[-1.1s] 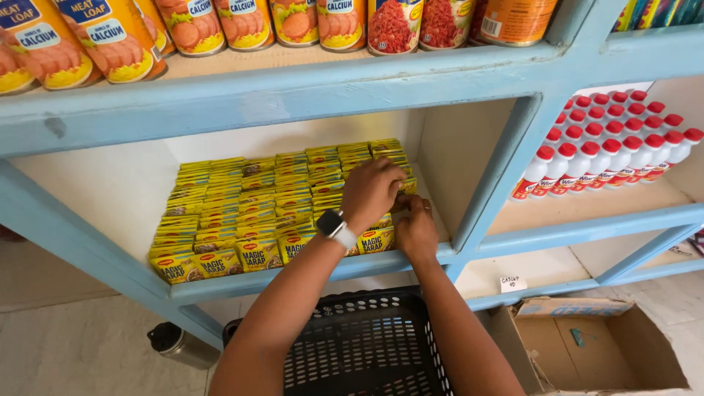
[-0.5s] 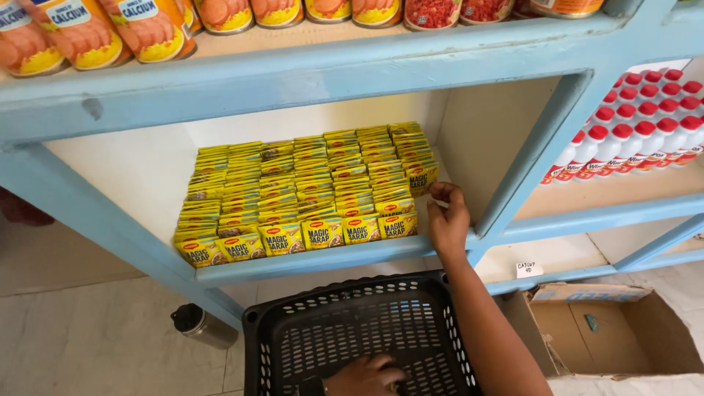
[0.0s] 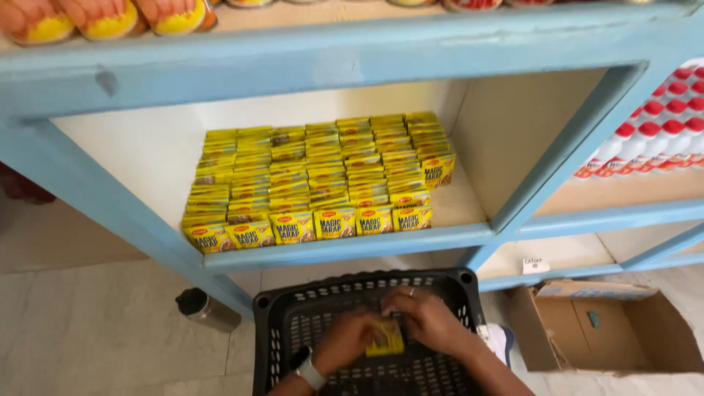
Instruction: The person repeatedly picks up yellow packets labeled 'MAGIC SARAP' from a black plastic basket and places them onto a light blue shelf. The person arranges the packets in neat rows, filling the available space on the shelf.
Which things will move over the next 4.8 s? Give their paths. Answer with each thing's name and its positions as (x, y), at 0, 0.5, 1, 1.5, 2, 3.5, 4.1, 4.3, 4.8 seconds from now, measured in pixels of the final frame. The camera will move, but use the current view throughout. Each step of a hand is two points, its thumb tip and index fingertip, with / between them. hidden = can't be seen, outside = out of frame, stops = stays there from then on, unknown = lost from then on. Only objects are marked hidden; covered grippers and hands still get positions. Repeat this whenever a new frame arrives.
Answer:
yellow Magic Sarap packet bunch: (384, 338) (377, 326) (371, 305) (379, 302) (374, 294) (392, 321) (459, 170) (467, 148) (451, 165)
left hand: (375, 333)/(384, 321) (368, 315)/(373, 307) (365, 318)/(366, 294) (369, 320)/(362, 275) (368, 305)/(365, 295) (372, 333)/(372, 324) (442, 168)/(447, 149) (461, 141)/(466, 128) (444, 160)/(445, 158)
right hand: (404, 312)/(388, 308) (395, 319)/(382, 303) (395, 320)/(385, 305) (397, 314)/(395, 292) (391, 311)/(399, 288) (416, 319)/(417, 282) (483, 190)/(488, 170) (483, 169)/(485, 156) (456, 174)/(461, 156)

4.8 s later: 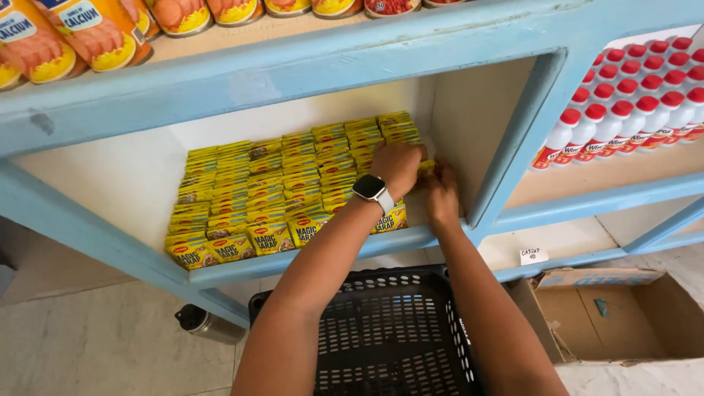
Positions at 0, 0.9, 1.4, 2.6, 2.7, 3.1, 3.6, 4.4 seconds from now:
yellow Magic Sarap packet bunch: (427, 168) (426, 170) (422, 174) (420, 191) (426, 180) (427, 179) (424, 177) (419, 182)
left hand: (416, 164)/(418, 162) (415, 158)/(418, 155) (406, 205)/(411, 177) (411, 177)/(411, 179) (419, 162)/(419, 164) (414, 165)/(415, 165) (411, 177)/(410, 178) (408, 204)/(400, 202)
right hand: (434, 176)/(437, 157) (427, 182)/(436, 158) (413, 186)/(437, 155) (463, 173)/(450, 166) (465, 177)/(455, 165) (438, 195)/(438, 187) (428, 197)/(418, 187) (438, 189)/(431, 181)

